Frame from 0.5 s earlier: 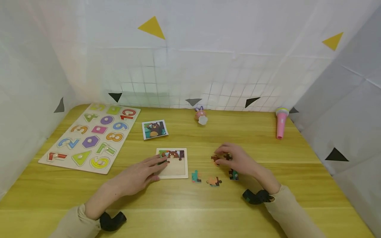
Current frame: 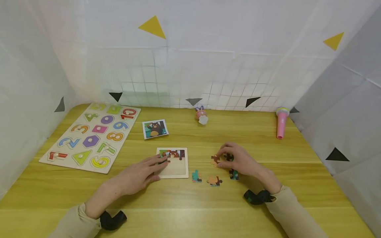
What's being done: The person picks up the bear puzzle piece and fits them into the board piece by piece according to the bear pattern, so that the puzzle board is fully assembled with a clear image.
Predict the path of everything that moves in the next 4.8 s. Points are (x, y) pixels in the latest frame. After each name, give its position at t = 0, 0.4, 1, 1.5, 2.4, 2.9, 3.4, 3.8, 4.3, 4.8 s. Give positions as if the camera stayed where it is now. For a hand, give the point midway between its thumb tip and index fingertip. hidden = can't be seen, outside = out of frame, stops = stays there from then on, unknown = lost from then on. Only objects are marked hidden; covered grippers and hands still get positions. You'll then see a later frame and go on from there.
brown bear-chest puzzle piece: (215, 159) (216, 159) (215, 159) (213, 157) (174, 155) (172, 159) (172, 161) stops
right hand: (220, 162) (220, 162) (221, 162) (218, 158) (180, 155) (179, 159) (178, 162) stops

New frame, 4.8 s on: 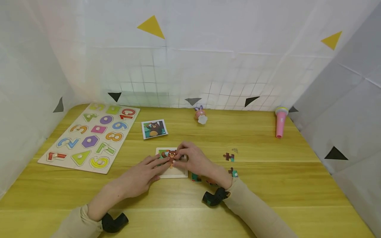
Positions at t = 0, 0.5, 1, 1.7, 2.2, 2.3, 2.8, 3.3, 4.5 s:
brown and teal bear-arm puzzle piece: (229, 157) (229, 157) (229, 157) (229, 157) (229, 157) (229, 157) (229, 157) (229, 157) (190, 156)
right hand: (178, 164) (178, 163) (182, 160) (222, 153) (234, 157) (235, 157) (234, 157) (235, 157) (195, 155)

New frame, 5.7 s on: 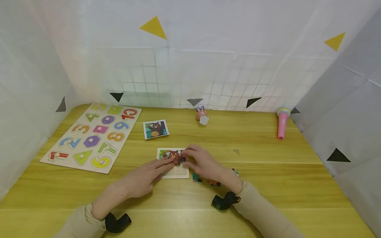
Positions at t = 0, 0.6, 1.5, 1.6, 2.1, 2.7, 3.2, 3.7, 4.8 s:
teal corner puzzle piece: (196, 177) (196, 177) (196, 177) (196, 177) (196, 177) (196, 177) (197, 176) (197, 177) (185, 171)
right hand: (185, 161) (185, 161) (186, 161) (186, 161) (196, 164) (204, 177) (203, 180) (203, 180) (192, 175)

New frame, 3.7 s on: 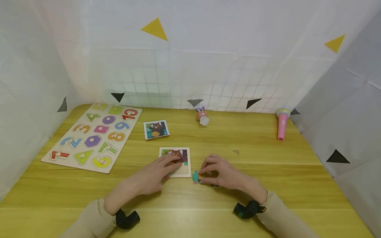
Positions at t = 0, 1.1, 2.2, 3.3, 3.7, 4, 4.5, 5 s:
teal corner puzzle piece: (196, 177) (185, 171) (164, 167) (167, 168) stops
left hand: (180, 170) (168, 167) (169, 168) (170, 172) stops
right hand: (203, 180) (192, 175) (172, 171) (180, 158) (180, 157) (181, 157) (183, 155) (186, 155)

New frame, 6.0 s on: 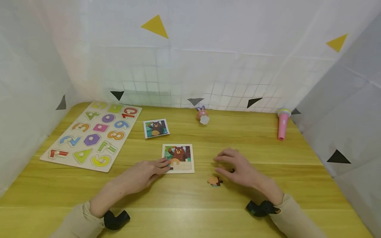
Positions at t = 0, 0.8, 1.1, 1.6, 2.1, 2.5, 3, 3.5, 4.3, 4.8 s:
orange bear-belly puzzle piece: (215, 181) (214, 178) (214, 176) (214, 175) (212, 172) (211, 171) (198, 167) (178, 164) stops
right hand: (218, 167) (219, 181) (219, 179) (219, 178) (217, 174) (216, 173) (201, 169) (184, 167) (180, 167) (180, 166)

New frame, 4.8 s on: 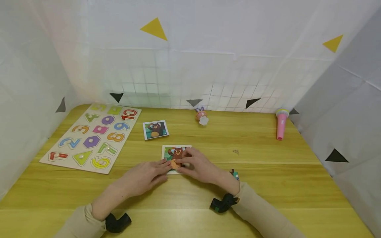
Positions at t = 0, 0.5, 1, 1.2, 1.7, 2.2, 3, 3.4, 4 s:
left hand: (175, 171) (177, 174) (179, 175) (180, 176) stops
right hand: (180, 167) (182, 168) (184, 168) (185, 167) (186, 167) (187, 166) (222, 160) (236, 163) (237, 172)

